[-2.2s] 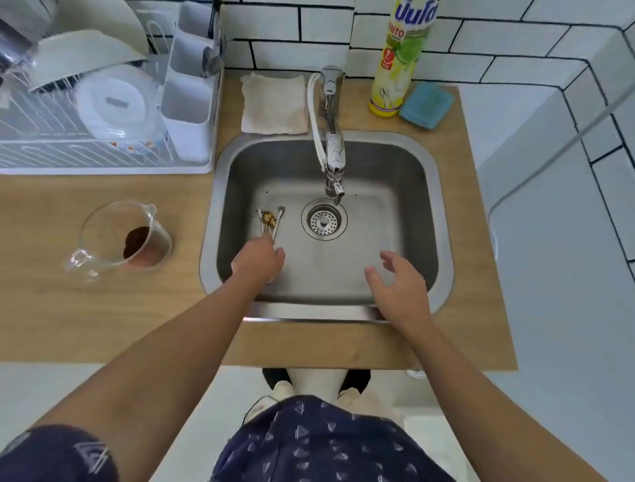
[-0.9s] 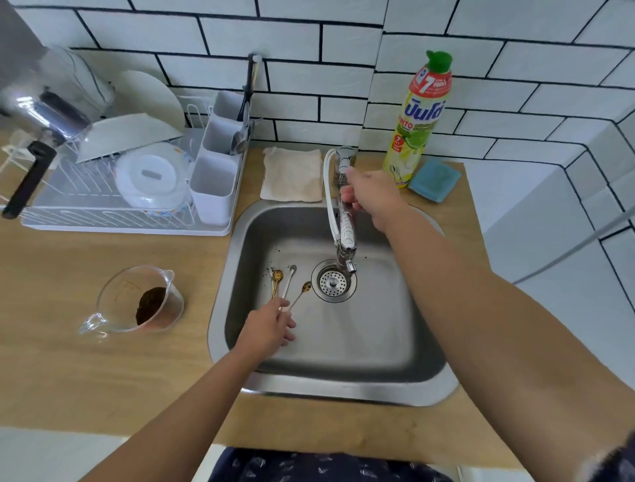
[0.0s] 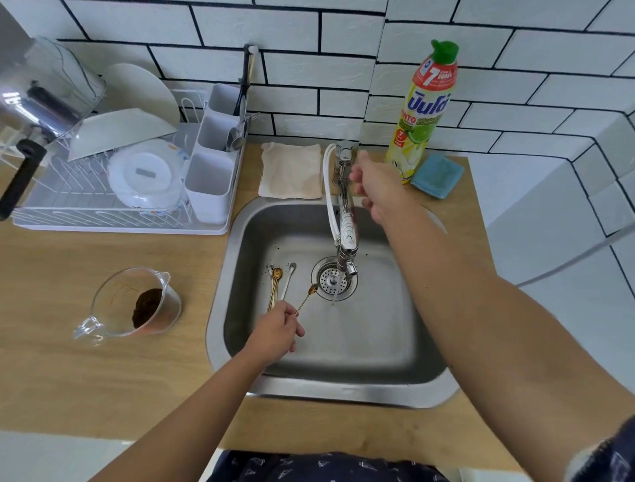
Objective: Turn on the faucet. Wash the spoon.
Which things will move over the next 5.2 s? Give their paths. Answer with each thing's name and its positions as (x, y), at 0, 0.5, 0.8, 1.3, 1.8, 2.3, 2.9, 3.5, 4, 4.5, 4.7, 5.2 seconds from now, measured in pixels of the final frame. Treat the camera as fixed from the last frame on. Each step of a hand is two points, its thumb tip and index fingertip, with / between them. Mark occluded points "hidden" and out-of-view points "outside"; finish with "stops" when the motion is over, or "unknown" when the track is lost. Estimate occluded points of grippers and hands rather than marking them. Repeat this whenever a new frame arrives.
gold spoon with flower-shaped end: (305, 301) (332, 301) (325, 306) (327, 307) (321, 308) (320, 311) (321, 308) (318, 304) (319, 304) (367, 284) (370, 286) (358, 286)
left hand: (292, 315)/(298, 315) (323, 312)/(332, 315) (316, 312)/(325, 319) (321, 312)/(329, 318) (314, 312)/(324, 319) (323, 316)/(321, 316) (317, 315)/(319, 313) (312, 308)/(317, 317) (313, 310)/(319, 322) (358, 277)/(353, 285) (353, 281)/(360, 286) (339, 283)/(347, 292)
right hand: (362, 155)/(352, 173) (325, 304)/(344, 287) (324, 292)/(331, 290) (334, 285)/(333, 292) (333, 286)/(326, 292) (319, 299)/(326, 289) (327, 285)/(325, 287) (322, 287)/(325, 283) (335, 279)/(327, 287) (391, 277)/(386, 277) (393, 277)/(388, 277) (374, 279)/(375, 277)

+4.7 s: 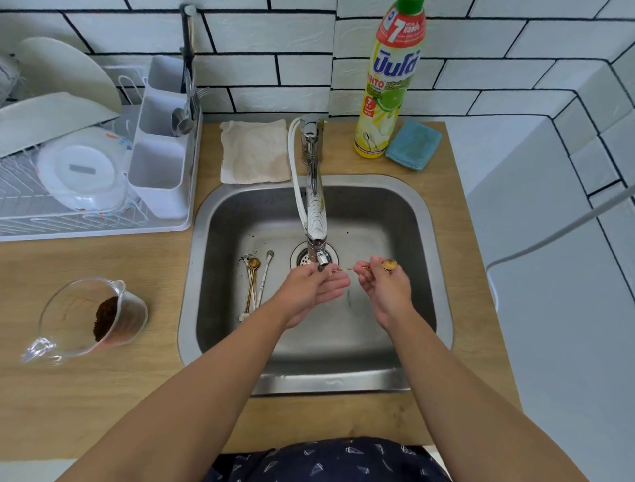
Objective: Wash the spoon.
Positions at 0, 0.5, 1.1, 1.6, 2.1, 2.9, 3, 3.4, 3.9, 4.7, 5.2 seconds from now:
gold spoon with flower-shaped end: (349, 269) (336, 271) (335, 276) (303, 287) (307, 289) (306, 291) (307, 294) (307, 298) (300, 300) stops
left hand: (331, 266)/(339, 270) (317, 270)/(326, 278) (322, 271)/(331, 287) (293, 285)/(297, 304) (295, 295)/(300, 306) (303, 301)/(305, 309) (303, 305)/(304, 313) (299, 314)/(300, 322) (294, 306)/(284, 331) (300, 304)/(281, 330) (295, 308)/(294, 331)
right hand: (373, 258)/(368, 258) (353, 262)/(354, 260) (345, 263)/(344, 265) (306, 272)/(309, 279) (311, 272)/(313, 278) (296, 290)/(300, 285) (309, 273)/(313, 272) (302, 285)/(321, 267) (312, 274)/(312, 280) (317, 270)/(310, 275) (307, 278)/(308, 275)

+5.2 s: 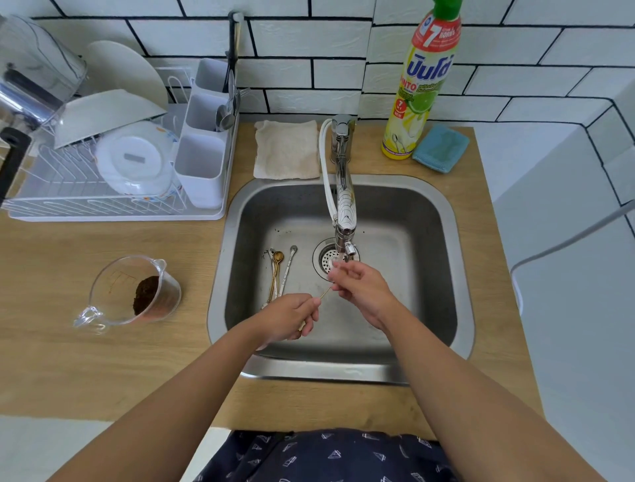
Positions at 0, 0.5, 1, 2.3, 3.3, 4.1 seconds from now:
gold spoon with flower-shaped end: (325, 293) (362, 260) (356, 266) (365, 261) (344, 273) (332, 276)
left hand: (318, 299)/(316, 320) (351, 263)/(349, 266) (348, 264)/(344, 271) (340, 263)/(346, 268) (335, 281)/(340, 296) (318, 285)/(324, 295)
right hand: (331, 271)/(331, 268) (378, 253)/(372, 253) (373, 255)/(369, 258) (379, 252)/(376, 254) (350, 256)/(343, 262) (341, 262)/(338, 269)

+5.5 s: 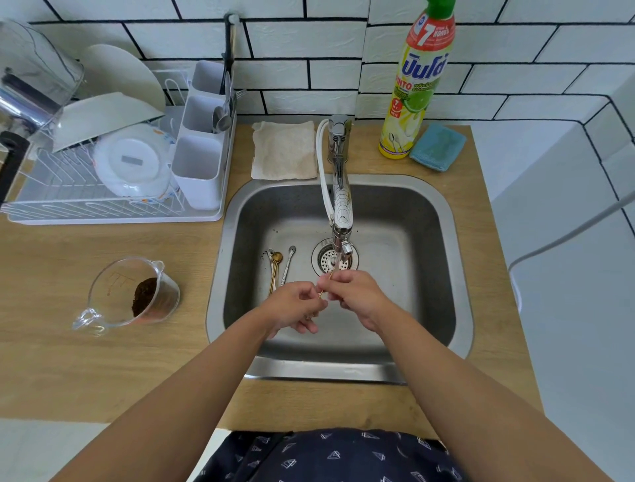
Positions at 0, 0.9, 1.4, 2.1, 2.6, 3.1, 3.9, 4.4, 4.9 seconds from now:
gold spoon with flower-shaped end: (322, 291) (323, 286) (318, 284) (325, 286) (325, 287) (316, 281) (342, 265) (367, 245) (356, 257)
left hand: (326, 302)/(319, 306) (317, 288)/(313, 306) (312, 282)/(311, 300) (321, 291)/(324, 301) (319, 293)/(323, 302) (306, 281)/(315, 293) (329, 272)/(330, 287) (343, 260)/(345, 274) (340, 260)/(335, 281)
right hand: (318, 281)/(320, 284) (335, 261)/(334, 272) (323, 269)/(327, 269) (333, 265)/(332, 267) (339, 260)/(336, 268) (327, 266)/(329, 262) (333, 262)/(333, 262) (359, 243)/(356, 246) (349, 255)/(348, 261)

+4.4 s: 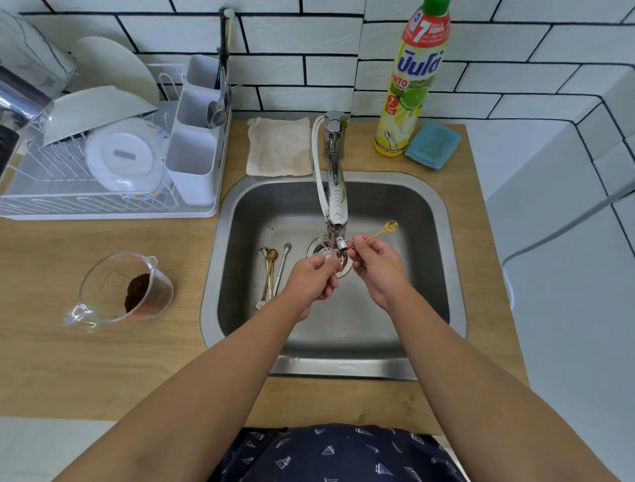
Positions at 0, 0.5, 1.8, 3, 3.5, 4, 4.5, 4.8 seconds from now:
gold spoon with flower-shaped end: (362, 241) (351, 254) (361, 258) (375, 272) (359, 266) (358, 251) (350, 257) (344, 271)
small gold spoon: hidden hidden hidden hidden (318, 274) (331, 281) (324, 283) (316, 286)
left hand: (337, 257)/(340, 270) (335, 257)/(330, 277) (341, 289)/(330, 305) unknown
right hand: (354, 240)/(351, 242) (344, 251)/(343, 257) (355, 248)/(355, 252) (367, 253)/(362, 257) (335, 253)/(342, 250) (333, 250)/(337, 250) (326, 255)/(327, 259) (313, 270)/(320, 264)

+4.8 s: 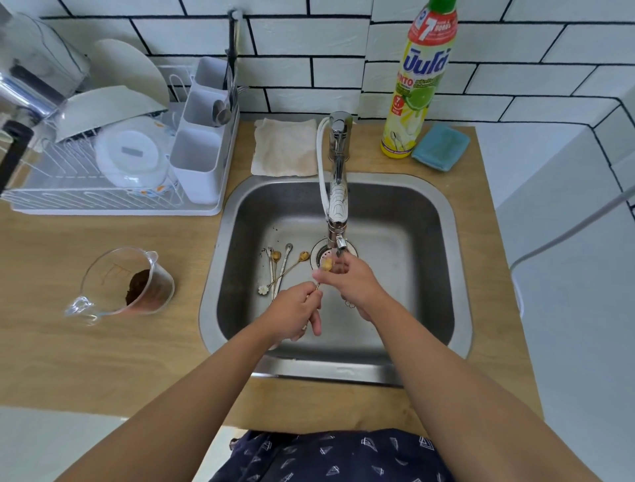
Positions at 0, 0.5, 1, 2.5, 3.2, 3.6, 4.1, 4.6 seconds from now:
gold spoon with flower-shaped end: (346, 272) (347, 270) (349, 272) (339, 281) (386, 261) (383, 260) (381, 257) (377, 255)
small gold spoon: (317, 287) (322, 285) (315, 285) (314, 281) (358, 257) (356, 255) (350, 252) (348, 253)
left hand: (318, 290)/(317, 307) (325, 286)/(329, 298) (316, 286)/(318, 302) (314, 280)/(322, 292) (334, 262)/(343, 263) (336, 263)/(337, 264) (327, 263)/(336, 268) (335, 259)/(337, 273)
right hand: (315, 271)/(322, 264) (330, 253)/(322, 264) (325, 263)/(324, 261) (321, 260)/(317, 270) (368, 245)/(366, 253) (363, 244)/(362, 254) (357, 240)/(356, 252) (354, 242)/(351, 251)

